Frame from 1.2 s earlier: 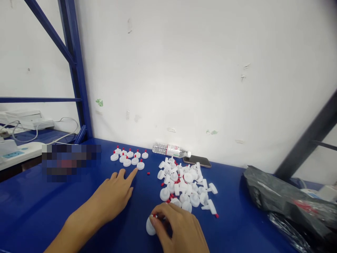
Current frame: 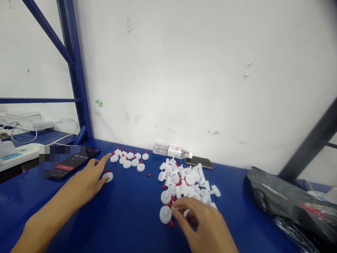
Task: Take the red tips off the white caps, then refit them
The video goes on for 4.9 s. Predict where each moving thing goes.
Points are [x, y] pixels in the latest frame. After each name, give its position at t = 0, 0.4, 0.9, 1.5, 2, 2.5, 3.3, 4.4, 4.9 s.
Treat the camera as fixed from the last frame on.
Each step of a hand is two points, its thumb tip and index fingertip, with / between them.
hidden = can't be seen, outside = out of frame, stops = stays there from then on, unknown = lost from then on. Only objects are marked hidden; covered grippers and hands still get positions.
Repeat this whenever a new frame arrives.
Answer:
white nozzle cap: [165, 214] [163, 226] [160, 228] [159, 225] [162, 222] [164, 226] [169, 229] [119, 182] [119, 182]
white nozzle cap: hidden hidden [173, 205] [173, 205] [173, 205] [173, 205] [173, 205] [175, 209] [177, 216]
small red tip: hidden hidden hidden hidden [170, 213] [166, 217] hidden [118, 176] [118, 176]
left hand: [106, 169]/[108, 154] [137, 207]/[145, 194] [155, 238]/[164, 228] [157, 236]/[162, 227] [160, 232]/[168, 223] [161, 236]/[174, 214] [163, 223]/[173, 226] [158, 211]/[167, 191] [162, 211]/[168, 211]
right hand: [177, 209]/[170, 210] [171, 223]/[161, 219] [177, 227]/[167, 227] [176, 227]/[170, 230] [173, 216]/[160, 211] [172, 220]/[161, 221] [187, 221]/[175, 202] [181, 219]/[171, 205] [179, 223]/[174, 214]

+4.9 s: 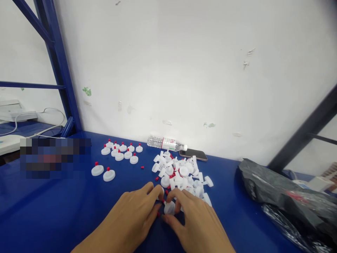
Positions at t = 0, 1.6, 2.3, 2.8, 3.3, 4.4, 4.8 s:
white nozzle cap: [170, 207] [164, 201] [164, 201] [164, 201] [163, 225] [126, 216] [114, 178]
small red tip: hidden [144, 224] [144, 224] [144, 224] hidden [126, 207] [112, 170]
left hand: [154, 203]/[161, 203] [141, 203]/[145, 209] [121, 194]/[131, 181] [134, 216]/[141, 214] [142, 207]/[146, 215] [124, 209]/[128, 216] [116, 171]/[118, 175]
right hand: [172, 214]/[167, 205] [179, 202]/[175, 204] [219, 190]/[216, 188] [188, 193]/[185, 192] [170, 218]/[162, 219] [175, 218]/[168, 210] [174, 214]/[167, 210]

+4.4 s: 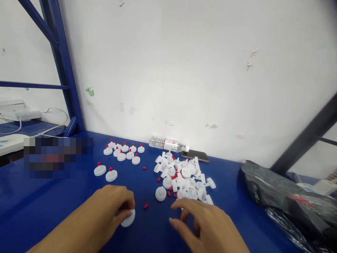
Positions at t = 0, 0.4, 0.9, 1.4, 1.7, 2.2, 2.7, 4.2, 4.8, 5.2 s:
white nozzle cap: [128, 217] [116, 178] [112, 176] stops
white nozzle cap: [161, 193] [161, 193] [157, 198] [156, 215] [156, 215] [157, 218] [161, 222] [120, 180] stops
small red tip: [128, 208] [114, 170] [112, 169] stops
small red tip: [146, 207] [146, 207] [146, 205] [148, 202] [149, 199] hidden hidden [121, 173] stops
left hand: [126, 210]/[130, 217] [117, 171]/[120, 175] [141, 204]/[148, 194] [142, 196]/[143, 206] [149, 201]/[153, 201] [154, 208]/[156, 221] [157, 210]/[161, 220] [145, 193]/[152, 190] [146, 198]/[154, 192] [148, 177]/[148, 172]
right hand: [177, 220]/[170, 212] [176, 216]/[169, 212] [166, 216]/[157, 194] [164, 228]/[156, 213] [163, 228]/[156, 210] [163, 228]/[160, 216] [164, 223]/[164, 218] [174, 207]/[166, 196] [185, 201]/[179, 191] [188, 209]/[182, 202]

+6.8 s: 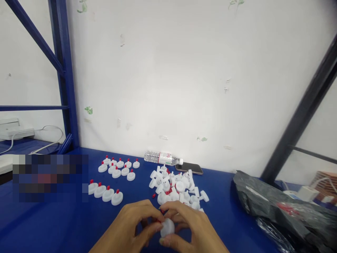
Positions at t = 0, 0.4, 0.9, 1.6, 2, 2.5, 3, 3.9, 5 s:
white nozzle cap: [167, 227] [150, 227] [124, 201] [122, 198] stops
white nozzle cap: hidden hidden hidden [176, 208] [176, 210] [175, 212] [173, 211] [169, 209] [164, 214]
small red tip: [160, 222] [140, 206] [123, 193] [122, 191] stops
small red tip: hidden hidden hidden [163, 210] [163, 215] [162, 221] [160, 215] [157, 203] [160, 206]
left hand: [161, 222]/[166, 227] [146, 216]/[151, 225] [123, 192]/[125, 200] [129, 192]/[133, 187] [154, 227]/[165, 212] [152, 222]/[159, 223] [150, 222]/[156, 229] [157, 203]/[159, 203] [162, 209]/[163, 203]
right hand: [167, 239]/[157, 212] [165, 233]/[160, 200] [166, 226]/[158, 212] [174, 210]/[168, 198] [178, 215]/[170, 205] [178, 219]/[168, 203] [174, 215]/[171, 216] [168, 217]/[161, 200] [163, 222]/[162, 202]

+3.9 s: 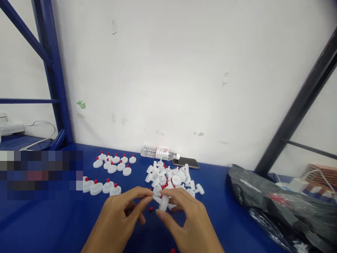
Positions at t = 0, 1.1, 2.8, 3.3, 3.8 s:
white nozzle cap: [163, 202] [158, 208] hidden [64, 195] [64, 195]
white nozzle cap: hidden hidden [172, 204] [172, 204] [163, 228]
small red tip: hidden hidden hidden [182, 203] [170, 222]
left hand: [151, 198]/[154, 197] [156, 203]/[158, 197] unknown
right hand: [162, 211]/[156, 194] [157, 215]/[156, 196] [174, 219]/[170, 220] [181, 203]/[172, 195] [170, 225]/[161, 221]

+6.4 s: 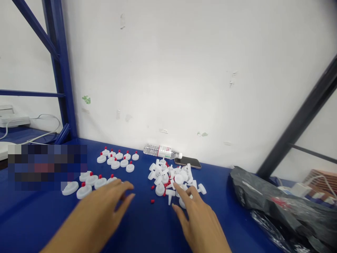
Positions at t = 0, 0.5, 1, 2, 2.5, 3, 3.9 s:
white nozzle cap: [183, 202] [167, 206] [162, 216] [166, 198] [116, 196] hidden hidden
white nozzle cap: [160, 190] [160, 190] [160, 190] [160, 190] [160, 190] [160, 190] [156, 199]
small red tip: [153, 202] hidden hidden [158, 193] [115, 188] hidden hidden
left hand: [127, 194]/[131, 190] [142, 205]/[152, 205] [137, 199]/[144, 203] [161, 191]/[161, 191] [123, 189]/[125, 189] unknown
right hand: [179, 203]/[173, 186] [171, 213]/[166, 197] [166, 227]/[161, 212] [164, 204]/[161, 195] [164, 201]/[166, 180] [166, 207]/[159, 202] [163, 212]/[157, 191]

